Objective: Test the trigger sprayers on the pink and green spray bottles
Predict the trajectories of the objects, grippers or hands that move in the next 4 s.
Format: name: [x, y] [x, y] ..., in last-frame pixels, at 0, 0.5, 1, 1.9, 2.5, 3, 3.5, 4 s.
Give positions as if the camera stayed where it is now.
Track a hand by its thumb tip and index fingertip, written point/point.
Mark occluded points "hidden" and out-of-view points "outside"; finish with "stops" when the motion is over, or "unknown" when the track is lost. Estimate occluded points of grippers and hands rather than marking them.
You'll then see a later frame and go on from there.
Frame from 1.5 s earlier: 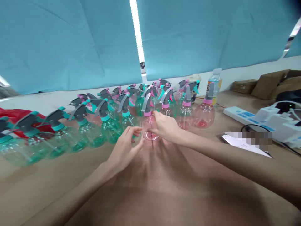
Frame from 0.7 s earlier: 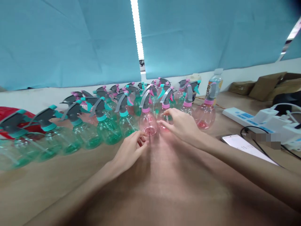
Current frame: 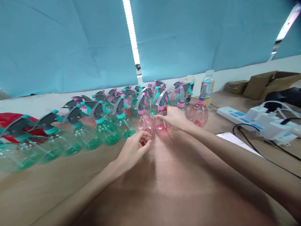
pink spray bottle with grey trigger head: [162, 115] [165, 131] [145, 163] [121, 151] [118, 148] stops
left hand: [150, 140]/[153, 139] [159, 136]/[155, 130] [157, 141]/[154, 128] [133, 141]/[134, 137] [131, 144]/[133, 140] [132, 142]/[131, 139] [132, 144]/[133, 141] [133, 142]/[135, 133]
right hand: [156, 115]/[164, 113] [158, 134]/[165, 126] [138, 178]/[142, 147] [157, 169]/[155, 150] [160, 168]/[155, 150] stops

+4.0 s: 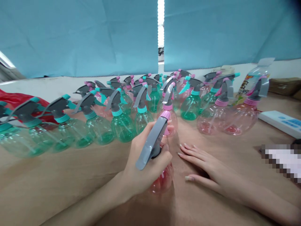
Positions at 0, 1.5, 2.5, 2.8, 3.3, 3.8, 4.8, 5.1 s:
left hand: [166, 148]/[170, 134] [165, 149]/[168, 144] [166, 145]/[167, 134] [166, 144]/[166, 132] [166, 143]/[166, 134] [166, 146]/[172, 137] [164, 145]/[164, 142] [164, 145]/[165, 142]

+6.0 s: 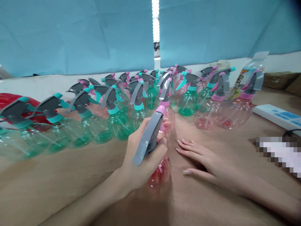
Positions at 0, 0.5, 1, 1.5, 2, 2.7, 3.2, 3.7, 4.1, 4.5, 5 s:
pink spray bottle with grey trigger head: [155, 154] [155, 154] [154, 155] [154, 152] [154, 149] [154, 149] [153, 149] [154, 152] [154, 155] [161, 159] [168, 158]
left hand: [163, 139]/[162, 138] [165, 139]/[163, 140] [164, 142]/[164, 138] [162, 139]/[161, 139] [161, 137]/[160, 133] [162, 137]/[159, 135] [162, 137]/[159, 136] [161, 140]/[157, 141] [164, 144]/[163, 143] [171, 142]/[168, 137] [175, 139]/[178, 127]

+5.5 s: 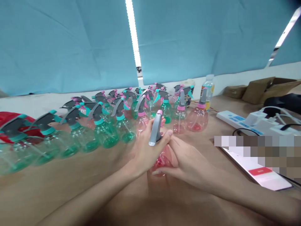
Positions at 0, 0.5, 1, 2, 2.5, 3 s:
pink spray bottle with grey trigger head: [159, 146] [165, 129] [161, 120] stops
pink spray bottle with grey trigger head: [180, 115] [180, 115] [180, 115] [180, 115] [180, 115] [173, 146]
left hand: [169, 132]/[164, 119] [169, 135]/[160, 118] [155, 150]/[155, 141] [162, 137]/[163, 136] [165, 143]/[167, 142] [177, 150]/[167, 127]
right hand: [154, 169]/[153, 138] [164, 137]/[166, 135] [158, 128]/[161, 115] [182, 116]/[188, 107] [174, 116]/[180, 113] [167, 153]/[171, 138]

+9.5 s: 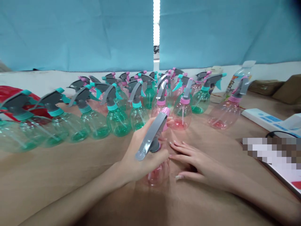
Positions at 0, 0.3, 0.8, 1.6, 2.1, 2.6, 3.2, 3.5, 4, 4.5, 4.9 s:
left hand: [161, 150]/[163, 137] [161, 150]/[165, 134] [159, 150]/[163, 140] [162, 147]/[164, 133] [164, 145]/[165, 134] [163, 144]/[168, 125] [163, 145]/[166, 133] [163, 145]/[168, 129] [161, 150]/[164, 137] [164, 146]/[168, 125] [165, 144]/[168, 123]

